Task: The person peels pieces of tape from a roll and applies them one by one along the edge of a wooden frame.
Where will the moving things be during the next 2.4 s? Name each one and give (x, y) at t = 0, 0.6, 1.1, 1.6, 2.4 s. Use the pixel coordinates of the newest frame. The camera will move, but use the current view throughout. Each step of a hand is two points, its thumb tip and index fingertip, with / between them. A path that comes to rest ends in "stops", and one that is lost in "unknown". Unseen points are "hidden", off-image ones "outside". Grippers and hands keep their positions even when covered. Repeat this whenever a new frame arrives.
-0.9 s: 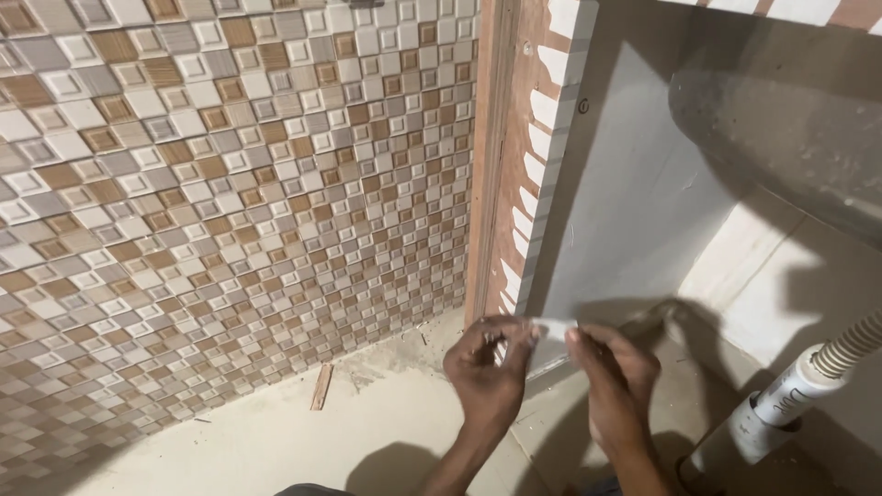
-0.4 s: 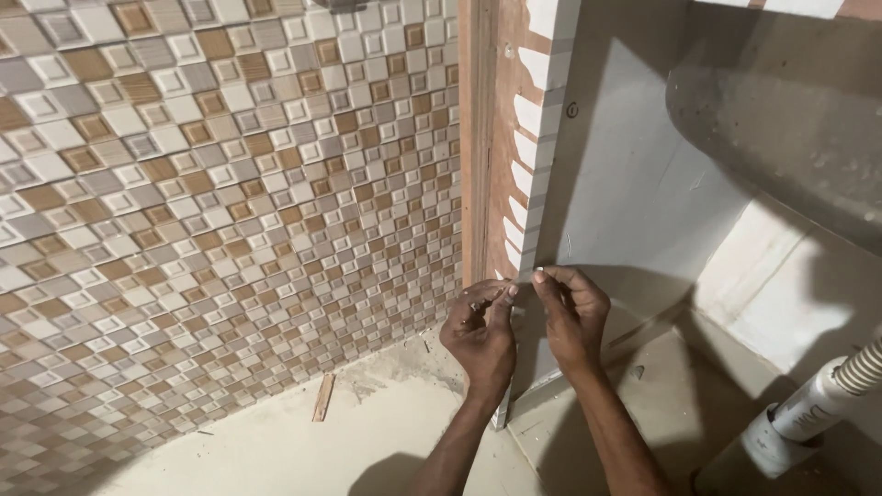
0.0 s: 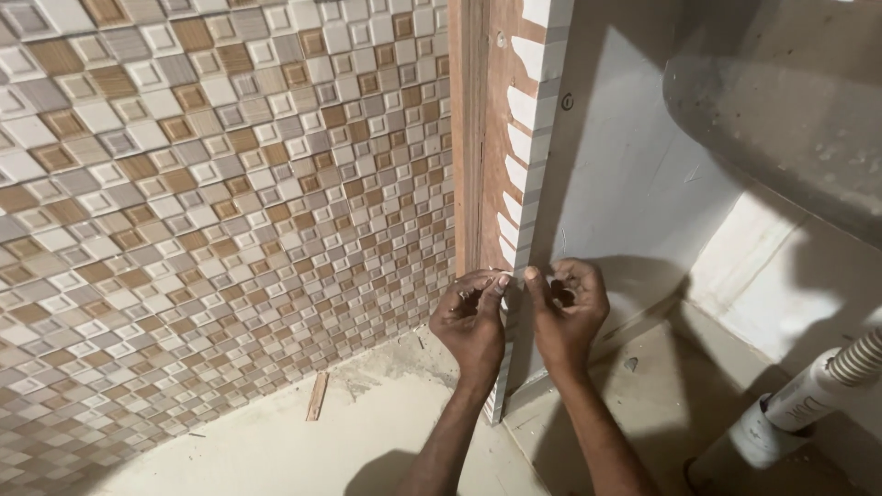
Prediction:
left hand: (499, 281)/(492, 277) (509, 265)/(501, 261) (458, 342)/(455, 339) (402, 373)/(393, 369) (392, 466)/(381, 462)
right hand: (532, 271)/(547, 266) (533, 269)/(535, 259) (513, 262)/(533, 275) (508, 256)/(573, 230) outside

